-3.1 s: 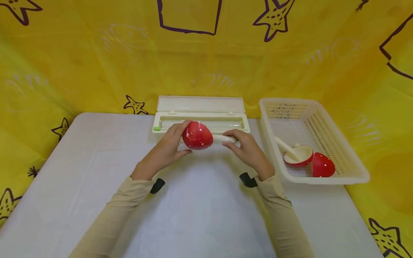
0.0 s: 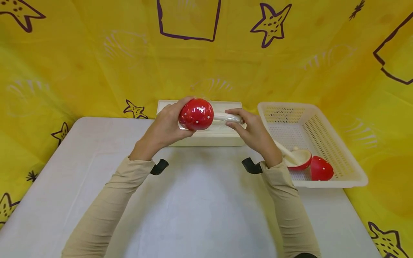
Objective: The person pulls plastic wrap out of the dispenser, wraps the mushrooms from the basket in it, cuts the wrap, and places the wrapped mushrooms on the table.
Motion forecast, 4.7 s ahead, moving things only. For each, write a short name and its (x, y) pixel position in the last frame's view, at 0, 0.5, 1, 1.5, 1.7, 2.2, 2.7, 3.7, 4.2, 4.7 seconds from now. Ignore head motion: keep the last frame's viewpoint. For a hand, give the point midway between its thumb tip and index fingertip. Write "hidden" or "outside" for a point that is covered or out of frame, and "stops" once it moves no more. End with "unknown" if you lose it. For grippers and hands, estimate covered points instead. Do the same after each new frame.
red and white mushroom-shaped spoon: (201, 115) (201, 116) (200, 133) (199, 152) (198, 156) (199, 163) (199, 162) (195, 160) stops
clear plastic wrap sheet: (208, 123) (209, 123) (209, 134) (208, 150) (208, 153) (207, 154) (206, 156) (202, 156) stops
left hand: (192, 116) (192, 117) (191, 135) (190, 155) (190, 159) (188, 164) (185, 164) (163, 144) (155, 132) (158, 130)
right hand: (225, 119) (227, 119) (227, 137) (223, 157) (222, 162) (219, 169) (219, 172) (212, 155) (186, 138) (167, 133)

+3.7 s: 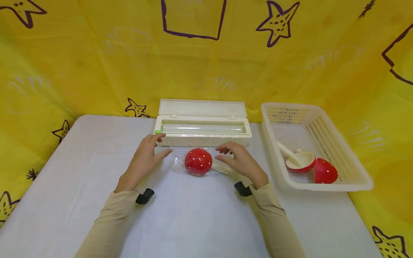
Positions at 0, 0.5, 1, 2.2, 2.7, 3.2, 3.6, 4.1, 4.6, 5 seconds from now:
green sliding cutter: (158, 132) (158, 132) (158, 132) (160, 132) (165, 132) (182, 133) (201, 133) (220, 133) (227, 133) (228, 133)
left hand: (165, 144) (157, 131) (160, 129) (158, 128) stops
right hand: (215, 156) (188, 138) (170, 132) (159, 133) (164, 133) (181, 134) (201, 134) (221, 134) (228, 135) (229, 134)

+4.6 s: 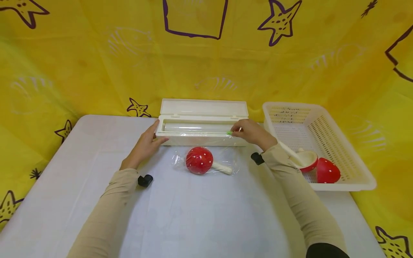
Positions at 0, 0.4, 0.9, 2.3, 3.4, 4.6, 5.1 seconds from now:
green sliding cutter: (229, 133) (229, 133) (238, 132) hidden (249, 133) stops
clear plastic wrap sheet: (206, 156) (206, 156) (206, 156) (203, 156) (203, 159) (205, 166) (204, 166)
left hand: (160, 127) (159, 127) (159, 127) (165, 134) (172, 147) (184, 175) (180, 162)
right hand: (230, 134) (230, 134) (238, 134) (239, 138) (236, 148) (220, 169) (217, 172)

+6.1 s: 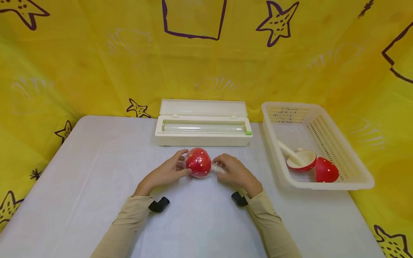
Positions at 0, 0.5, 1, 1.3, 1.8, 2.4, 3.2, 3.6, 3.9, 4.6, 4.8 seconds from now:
red and white mushroom-shaped spoon: (201, 164) (193, 163) (189, 166) (189, 167) (183, 165) (168, 161) (133, 154) (116, 149) (108, 146) (113, 147) (108, 149)
clear plastic wrap sheet: (204, 165) (196, 165) (193, 168) (193, 170) (187, 167) (173, 163) (138, 155) (121, 149) (114, 146) (118, 147) (110, 149)
left hand: (187, 162) (187, 162) (184, 160) (182, 163) (175, 162) (158, 159) (121, 153) (103, 148) (95, 144) (106, 134) (119, 129)
right hand: (214, 170) (209, 171) (210, 177) (209, 179) (216, 172) (232, 147) (234, 133) stops

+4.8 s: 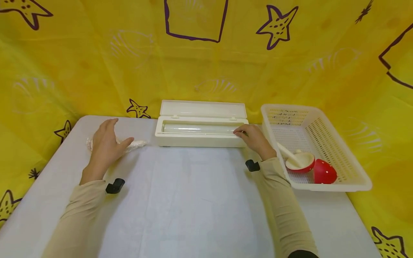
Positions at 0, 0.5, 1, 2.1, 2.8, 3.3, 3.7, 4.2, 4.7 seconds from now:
clear plastic wrap sheet: hidden (201, 131) (203, 132) (204, 129) (204, 126) (206, 127) (206, 128) (206, 127) (207, 124)
left hand: (120, 129) (159, 129) (167, 132) (167, 126) (166, 122) (167, 127) (167, 126) (166, 124) (165, 119)
right hand: (233, 133) (235, 135) (235, 134) (237, 128) (238, 124) (239, 126) (239, 127) (240, 125) (243, 121)

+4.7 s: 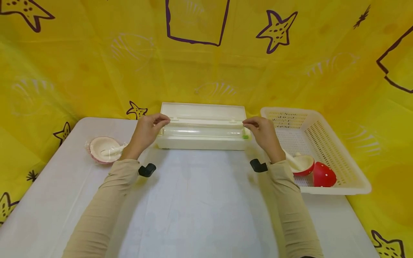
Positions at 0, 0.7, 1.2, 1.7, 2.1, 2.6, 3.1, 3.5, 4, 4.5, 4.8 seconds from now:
clear plastic wrap sheet: (206, 126) (208, 122) (208, 119) (210, 118) (210, 117) (210, 116) (210, 121) (211, 133) (208, 150) (207, 167) (206, 171)
left hand: (165, 121) (162, 113) (160, 109) (158, 106) (157, 103) (155, 103) (153, 109) (152, 130) (151, 162) (156, 193) (156, 201)
right hand: (243, 123) (249, 117) (253, 113) (259, 111) (261, 109) (264, 108) (266, 115) (268, 138) (266, 168) (257, 192) (250, 201)

